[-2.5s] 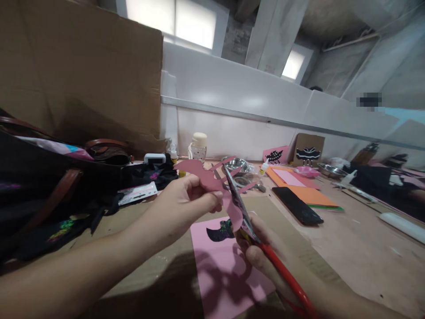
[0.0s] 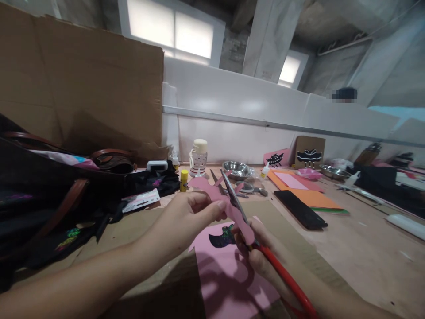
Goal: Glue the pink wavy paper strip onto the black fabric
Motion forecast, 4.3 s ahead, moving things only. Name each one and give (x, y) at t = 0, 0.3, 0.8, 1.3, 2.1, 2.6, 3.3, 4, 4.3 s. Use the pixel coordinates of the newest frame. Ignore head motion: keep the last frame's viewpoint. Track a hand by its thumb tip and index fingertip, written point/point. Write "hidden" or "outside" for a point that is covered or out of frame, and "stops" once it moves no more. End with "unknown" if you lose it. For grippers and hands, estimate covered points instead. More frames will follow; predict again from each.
left hand: (231, 201)/(212, 224) (232, 202)/(213, 224) (232, 200)/(206, 221) (231, 201)/(204, 223) (230, 202)/(206, 221) (229, 201)/(205, 219) (228, 201)/(217, 219) (222, 198)/(213, 219) (216, 201)/(216, 214)
right hand: (240, 249)/(230, 230) (239, 247)/(229, 230) (239, 246)/(229, 233) (235, 251)/(230, 238) (233, 255)/(226, 232) (250, 250)/(223, 225) (249, 247)/(228, 232) (240, 251)/(230, 236) (241, 253)/(230, 234)

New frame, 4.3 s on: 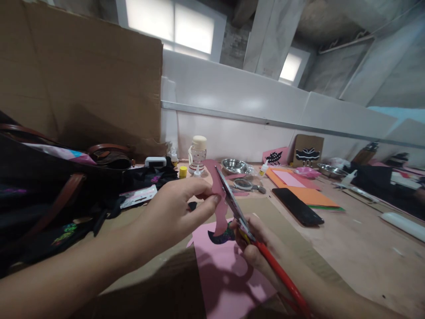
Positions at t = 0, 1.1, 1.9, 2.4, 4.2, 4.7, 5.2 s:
pink wavy paper strip: (220, 197) (218, 197) (219, 212) (218, 194) (222, 216) (222, 220) (223, 221)
scissors with red and yellow handles: (251, 237) (251, 231) (250, 237) (256, 220) (250, 238) (251, 241) (251, 242)
left hand: (215, 197)/(215, 209) (220, 191)/(216, 206) (224, 202)/(222, 212) (215, 192)/(208, 208) (225, 195)/(215, 207) (226, 198)/(216, 210) (227, 200)/(216, 211)
right hand: (239, 249)/(228, 230) (242, 237)/(231, 221) (239, 249)/(231, 201) (248, 226)/(236, 238) (241, 257)/(224, 229) (239, 259)/(224, 232) (239, 257)/(226, 227)

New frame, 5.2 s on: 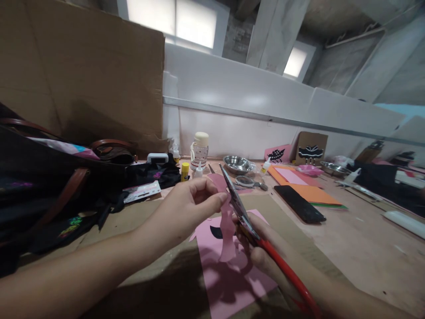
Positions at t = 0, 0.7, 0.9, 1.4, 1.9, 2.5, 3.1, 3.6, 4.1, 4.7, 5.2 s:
pink wavy paper strip: (226, 215) (228, 215) (227, 217) (227, 216) (225, 216) (224, 216) (223, 215) (220, 213) (219, 213) (221, 211) (199, 185)
scissors with red and yellow handles: (254, 237) (254, 236) (254, 236) (255, 236) (255, 236) (254, 235) (255, 236) (255, 235) (254, 235) (255, 234) (261, 202)
left hand: (230, 195)/(219, 206) (230, 193)/(219, 205) (231, 196)/(220, 207) (232, 195)/(221, 206) (230, 194)/(220, 204) (230, 194)/(219, 205) (230, 194)/(220, 202) (229, 194)/(217, 202) (228, 194)/(216, 201) (228, 194)/(216, 201) (205, 171)/(196, 177)
right hand: (242, 251)/(228, 222) (244, 252)/(228, 231) (244, 251)/(228, 223) (241, 251)/(226, 219) (242, 248)/(227, 220) (246, 249)/(227, 222) (245, 248)/(227, 224) (244, 249)/(228, 225) (243, 247)/(229, 225) (240, 238)/(230, 227) (248, 212)/(244, 194)

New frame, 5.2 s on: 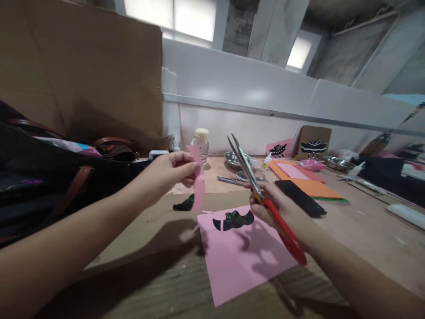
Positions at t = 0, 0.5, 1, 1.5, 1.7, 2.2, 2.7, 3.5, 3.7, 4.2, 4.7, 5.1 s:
pink wavy paper strip: (199, 180) (160, 190) (143, 207) stops
thin pink paper scrap: (207, 212) (207, 212) (207, 212) (207, 212) (207, 212) (206, 212) (208, 211) (211, 209) (209, 206) (208, 201) (208, 196) (208, 195)
left hand: (204, 166)/(195, 172) (163, 197)/(160, 195) (195, 216)/(196, 216) (197, 224)/(201, 218) (197, 223)/(200, 217) (199, 224)/(202, 219) (204, 216)/(208, 207) (202, 218)/(211, 214) (201, 220)/(210, 209) (206, 202)/(206, 194) (207, 201)/(206, 194) (208, 196)/(206, 191)
right hand: (247, 206)/(243, 189) (264, 204)/(252, 192) (220, 208)/(215, 207) (219, 211)/(217, 212) (218, 211)/(215, 211) (215, 218)/(208, 215) (216, 220)/(211, 216) (217, 210)/(218, 212) (215, 211)/(214, 212) (211, 213)/(211, 211) (217, 210)/(215, 205) (213, 214)/(210, 203)

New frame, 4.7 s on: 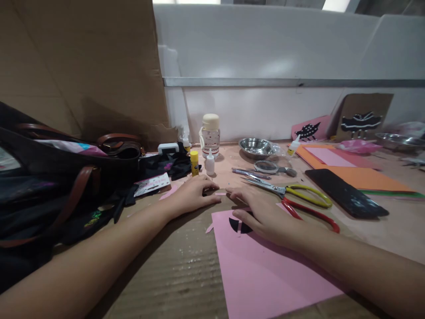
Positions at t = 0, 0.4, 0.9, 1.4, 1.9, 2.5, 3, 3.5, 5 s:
thin pink paper scrap: (221, 192) (221, 191) (220, 190) (219, 190) (224, 189) hidden hidden (230, 200) (229, 200)
small pointed pink paper scrap: (209, 228) (209, 228) (209, 228) (209, 228) (209, 228) (208, 228) (217, 205) hidden (218, 193)
left hand: (220, 198)/(219, 189) (221, 192)/(219, 185) (219, 189)/(218, 183) (218, 189)/(215, 183) (221, 187)/(219, 182) (217, 228)/(223, 194) (219, 212)/(220, 194) (217, 196)/(215, 187) (220, 193)/(219, 187)
right hand: (232, 210)/(229, 202) (228, 214)/(223, 201) (229, 211)/(224, 199) (229, 211)/(224, 200) (235, 198)/(232, 192) (239, 193)/(240, 202) (238, 196)/(238, 206) (238, 199)/(237, 207) (236, 201)/(237, 208)

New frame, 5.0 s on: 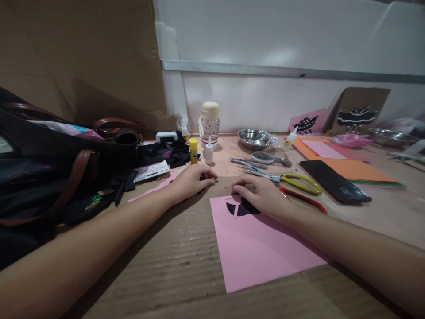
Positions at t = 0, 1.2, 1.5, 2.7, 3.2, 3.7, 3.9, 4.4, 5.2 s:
small pointed pink paper scrap: (216, 181) hidden hidden hidden hidden (227, 182) (226, 178) stops
short pink paper scrap: (236, 211) (236, 211) (236, 211) (233, 203) (232, 189) (234, 186) stops
left hand: (219, 180)/(218, 175) (225, 196)/(233, 201) (228, 202)/(234, 205) (230, 198)/(230, 190) (228, 195)/(229, 188) (222, 193)/(227, 189) (222, 193)/(225, 185) (222, 180)/(220, 172) (220, 178)/(218, 171)
right hand: (234, 187)/(235, 194) (230, 190)/(232, 199) (231, 192)/(233, 200) (241, 199)/(239, 206) (239, 185)/(235, 190) (239, 181)/(238, 185) (239, 182)/(237, 186) (237, 179)/(236, 184) (237, 178)/(236, 184)

